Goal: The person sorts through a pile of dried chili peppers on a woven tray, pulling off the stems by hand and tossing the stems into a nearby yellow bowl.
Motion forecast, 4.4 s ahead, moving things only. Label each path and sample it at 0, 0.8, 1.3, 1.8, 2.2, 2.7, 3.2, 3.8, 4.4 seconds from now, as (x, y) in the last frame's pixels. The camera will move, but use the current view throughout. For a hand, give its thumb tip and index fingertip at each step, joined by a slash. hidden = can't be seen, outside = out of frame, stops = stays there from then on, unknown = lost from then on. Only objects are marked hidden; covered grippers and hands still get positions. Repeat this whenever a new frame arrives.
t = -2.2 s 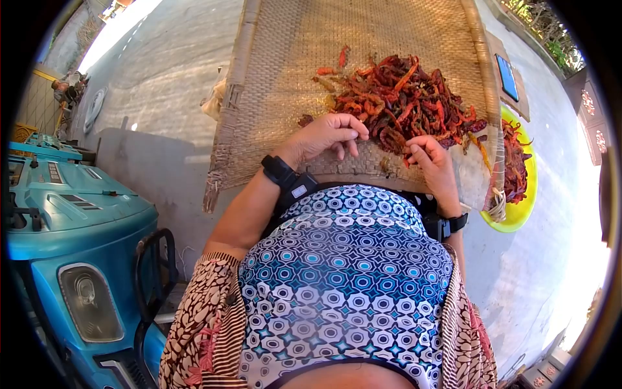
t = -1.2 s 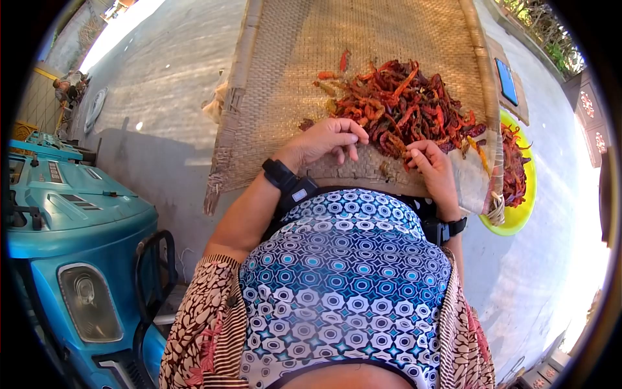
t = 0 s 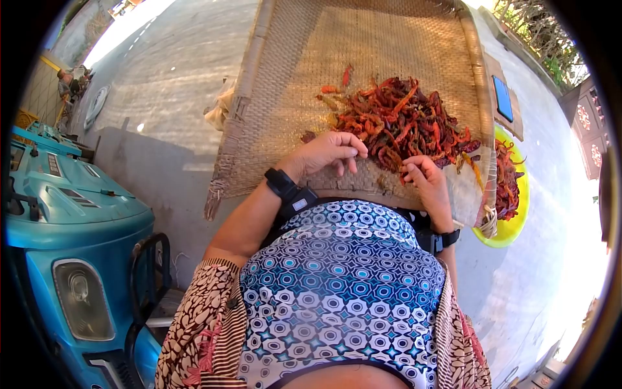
plump red-orange dried chili: hidden hidden (372, 127) (396, 143) (399, 153) (419, 151) hidden hidden hidden
brownish-red dried chili: hidden hidden hidden hidden hidden hidden (348, 121) (395, 138) hidden
left hand: (356, 152)/(363, 153) (365, 152)/(372, 150) (365, 136)/(371, 121) (387, 143)/(388, 139) (389, 151)/(393, 146) (382, 148)/(383, 138) (345, 129)/(345, 120) (386, 139)/(386, 138) (385, 118)/(386, 111)
right hand: (410, 166)/(405, 164) (410, 166)/(406, 165) (410, 166)/(406, 165) (416, 164)/(417, 151) (414, 167)/(409, 168) (426, 159)/(422, 156) (486, 157)/(477, 149) (404, 140)/(399, 135) (506, 156)/(501, 147)

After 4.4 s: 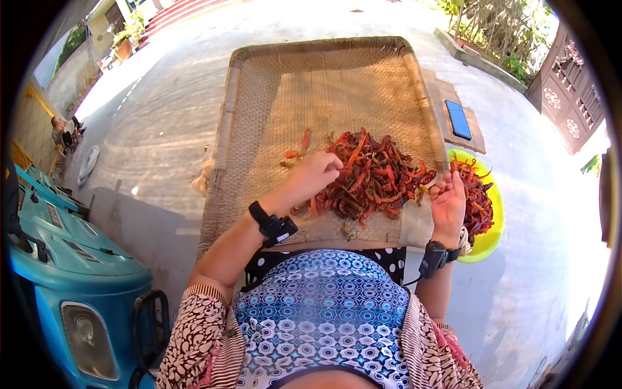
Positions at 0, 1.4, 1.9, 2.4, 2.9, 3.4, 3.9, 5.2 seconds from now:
broad dark red dried chili: hidden hidden (358, 167) (461, 149) hidden hidden hidden hidden
red dried chili: hidden hidden hidden hidden (357, 165) (386, 156) hidden hidden
left hand: (336, 174)/(337, 166) (331, 153)/(331, 150) (350, 163)/(350, 170) (352, 182)/(350, 166) (351, 166)/(351, 166) (353, 175)/(348, 171) (344, 168)/(341, 168) (346, 167)/(349, 172)
right hand: (457, 176)/(451, 170) (457, 175)/(446, 167) (359, 175)/(360, 165) (464, 159)/(453, 150) (361, 168)/(363, 161) (397, 154)/(392, 155) (386, 166)/(385, 155) (365, 167)/(359, 171)

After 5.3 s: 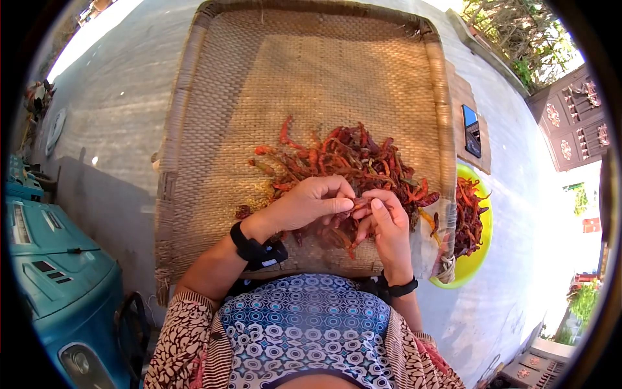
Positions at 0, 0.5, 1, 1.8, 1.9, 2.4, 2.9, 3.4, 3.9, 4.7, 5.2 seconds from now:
short orange-red dried chili: (262, 151) (262, 149) (339, 187) hidden hidden hidden hidden hidden hidden hidden hidden
slender orange-red dried chili: (285, 130) (285, 130) (285, 130) (286, 129) (295, 138) (357, 213) (492, 196) hidden hidden hidden hidden
curved dark red dried chili: (361, 202) (488, 205) hidden hidden hidden hidden hidden hidden hidden hidden hidden
orange-brown dried chili: hidden hidden hidden hidden hidden hidden hidden (394, 164) (361, 201) hidden hidden
left hand: (351, 204)/(354, 204) (257, 154)/(257, 140) (327, 195)/(326, 187) (286, 150)/(284, 139) (293, 152)/(292, 144) (342, 205)/(344, 201) (341, 213)/(348, 202) (339, 216)/(347, 204) (350, 212)/(354, 202) stops
right hand: (376, 200)/(365, 196) (483, 214)/(477, 203) (369, 201)/(364, 193) (453, 202)/(446, 193) (439, 201)/(432, 191) (355, 216)/(350, 215) (477, 196)/(469, 184) (396, 164)/(403, 155) (376, 193)/(378, 193) (432, 207)/(438, 192) (422, 208)/(424, 208)

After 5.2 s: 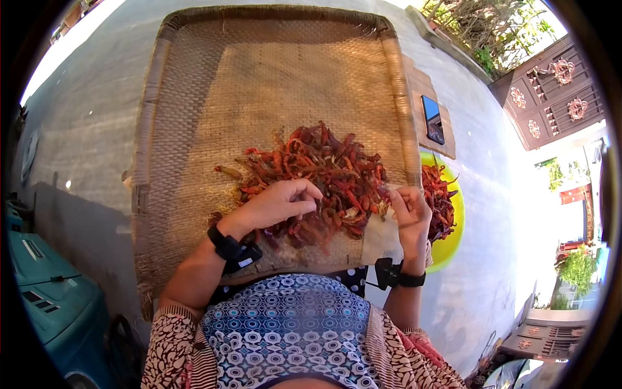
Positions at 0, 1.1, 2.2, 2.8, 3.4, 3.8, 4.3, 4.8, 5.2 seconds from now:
bright red dried chili: hidden hidden (378, 170) (370, 180) (382, 176) hidden hidden hidden hidden
right hand: (388, 196)/(391, 195) (397, 212)/(403, 207) (384, 179)/(388, 162) (362, 184)/(366, 175) (378, 186)/(371, 181) (406, 190)/(414, 182) (326, 205)/(325, 196) (433, 190)/(424, 181) (356, 180)/(358, 171)

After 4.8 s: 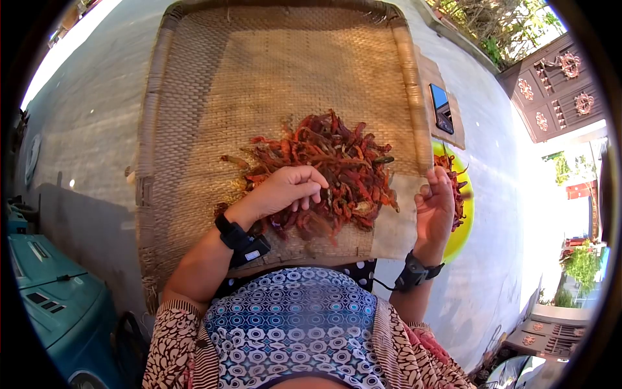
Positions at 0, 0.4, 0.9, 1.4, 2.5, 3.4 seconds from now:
thin reddish-brown dried chili: hidden (353, 162) (335, 183) hidden hidden hidden
small dark dried chili: hidden hidden hidden hidden (465, 187) (366, 187)
left hand: (318, 186)/(325, 187) (318, 185)/(325, 187) (320, 183)/(323, 185) (319, 186)/(323, 187) (319, 187)/(324, 187) (328, 178)/(336, 170)
right hand: (446, 180)/(437, 170) (367, 169)/(369, 160) (348, 191)/(348, 183) (401, 174)/(399, 165) (452, 177)/(461, 170) (364, 191)/(364, 180)

